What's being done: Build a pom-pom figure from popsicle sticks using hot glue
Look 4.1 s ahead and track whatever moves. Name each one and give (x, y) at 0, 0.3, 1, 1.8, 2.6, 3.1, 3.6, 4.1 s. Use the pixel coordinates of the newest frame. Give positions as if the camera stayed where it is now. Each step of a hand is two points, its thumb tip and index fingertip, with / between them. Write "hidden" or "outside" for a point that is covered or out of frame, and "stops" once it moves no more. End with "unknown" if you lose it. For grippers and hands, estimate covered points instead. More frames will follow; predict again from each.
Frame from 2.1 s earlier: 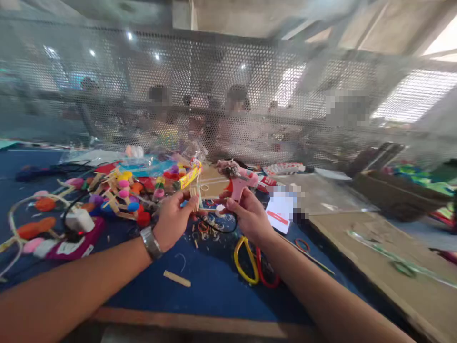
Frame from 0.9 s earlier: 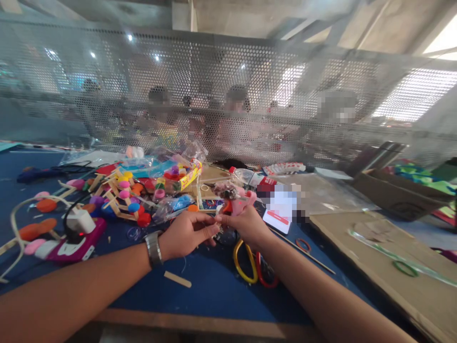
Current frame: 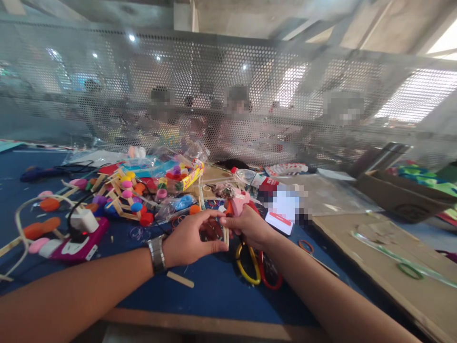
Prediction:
pink hot glue gun: (238, 200) (240, 200) (242, 191) (240, 200) (234, 205) (234, 205) (245, 187) (257, 198)
wooden popsicle stick: (226, 235) (225, 233) (226, 235) (231, 247) (217, 224) (217, 222) (212, 208) (213, 211)
left hand: (231, 249)/(228, 218) (231, 251)/(228, 220) (231, 253)/(230, 226) (234, 268)/(235, 242) (225, 225)/(222, 218) (228, 233)/(221, 221) (219, 216)/(212, 205) (220, 227)/(213, 202)
right hand: (215, 223)/(226, 222) (215, 221)/(226, 222) (221, 211)/(234, 212) (213, 220)/(226, 217) (216, 221)/(221, 221) (215, 225)/(218, 220) (228, 196)/(242, 214) (242, 206)/(250, 210)

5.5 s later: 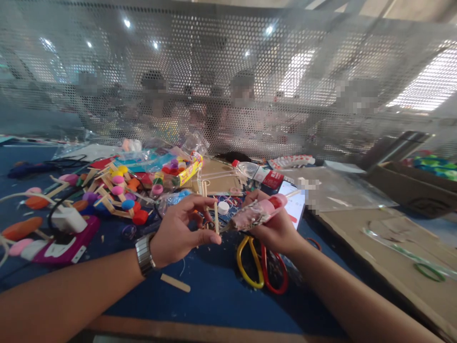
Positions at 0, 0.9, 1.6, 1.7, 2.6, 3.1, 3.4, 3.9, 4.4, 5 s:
left hand: (223, 240)/(216, 204) (224, 242)/(218, 203) (225, 243)/(219, 204) (225, 242)/(219, 204) (226, 244)/(219, 204) (226, 244)/(219, 205) (225, 244)/(220, 205) (226, 246)/(220, 205) stops

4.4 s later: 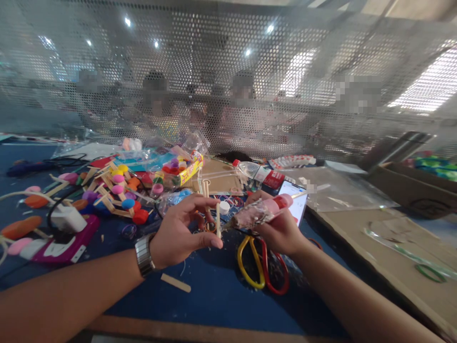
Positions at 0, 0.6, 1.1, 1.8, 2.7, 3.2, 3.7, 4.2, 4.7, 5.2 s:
pink hot glue gun: (259, 212) (260, 211) (260, 211) (261, 209) (262, 207) (262, 206) (262, 205) stops
left hand: (227, 247)/(221, 205) (227, 250)/(223, 204) (228, 250)/(223, 205) (229, 253)/(223, 206) (228, 255)/(223, 206) (229, 256)/(223, 207) stops
right hand: (241, 218)/(251, 214) (241, 216)/(250, 216) (242, 215)/(252, 215) (243, 215)/(252, 213) (244, 214)/(254, 213) (244, 214)/(254, 212) (247, 214)/(255, 212) (248, 213)/(257, 212) stops

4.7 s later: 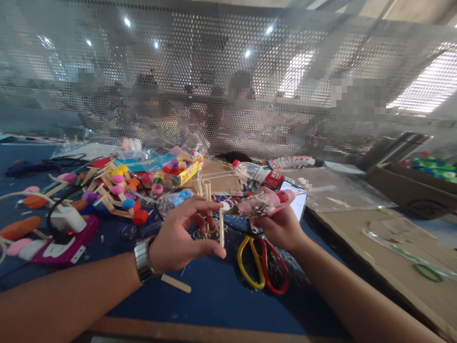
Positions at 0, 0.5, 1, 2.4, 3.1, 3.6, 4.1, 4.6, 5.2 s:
pink hot glue gun: (262, 204) (262, 203) (263, 202) (263, 202) (262, 204) (262, 207) (261, 192) (260, 177) (259, 197)
wooden popsicle stick: (221, 228) (222, 228) (222, 228) (223, 229) (222, 227) (222, 227) (213, 208) (220, 222) (223, 234)
left hand: (230, 260)/(224, 209) (229, 260)/(224, 207) (229, 260)/(226, 206) (229, 257)/(225, 205) (229, 257)/(225, 205) (229, 255)/(225, 204) (218, 225)/(213, 194) (224, 243)/(226, 209) (221, 256)/(234, 223)

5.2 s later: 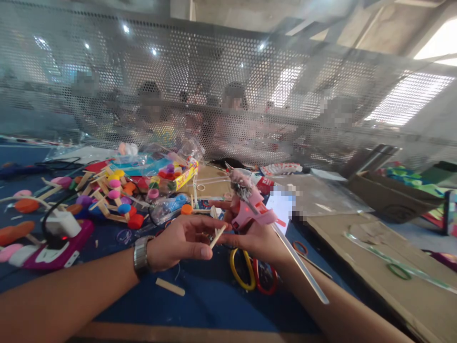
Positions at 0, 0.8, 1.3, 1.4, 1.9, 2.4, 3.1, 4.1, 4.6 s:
pink hot glue gun: (250, 202) (257, 207) (256, 212) (256, 212) (254, 213) (252, 213) (255, 207) stops
wooden popsicle stick: (217, 237) (216, 224) stops
left hand: (214, 257)/(227, 227) (222, 243)/(216, 207) (223, 244)/(216, 207) (223, 244)/(216, 208) (223, 246)/(215, 210) (222, 245)/(213, 212) (222, 242)/(213, 207) (221, 243)/(215, 211) (220, 241)/(215, 211)
right hand: (213, 240)/(212, 204) (217, 236)/(218, 204) (218, 240)/(213, 204) (217, 240)/(212, 205) (215, 243)/(215, 223) (213, 242)/(221, 233) (215, 238)/(224, 223) (215, 236)/(220, 218) (216, 235)/(233, 224)

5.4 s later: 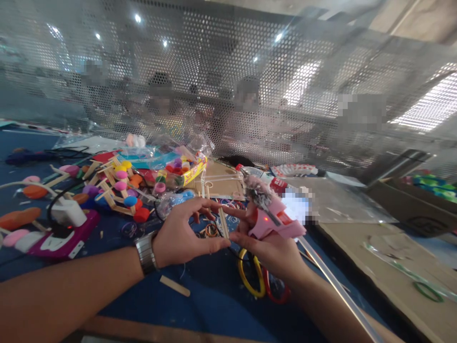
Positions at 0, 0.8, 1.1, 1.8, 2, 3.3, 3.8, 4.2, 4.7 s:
pink hot glue gun: (271, 212) (266, 208) (268, 204) (270, 201) (268, 210) (261, 219) stops
left hand: (229, 241)/(221, 208) (226, 240)/(219, 210) (220, 235)/(218, 207) (220, 235)/(217, 207) (227, 243)/(219, 208) (232, 252)/(222, 208) stops
right hand: (226, 232)/(228, 216) (223, 235)/(241, 221) (247, 208)/(240, 222) (238, 209)/(254, 218) (239, 219)/(255, 214) (238, 224)/(252, 215) stops

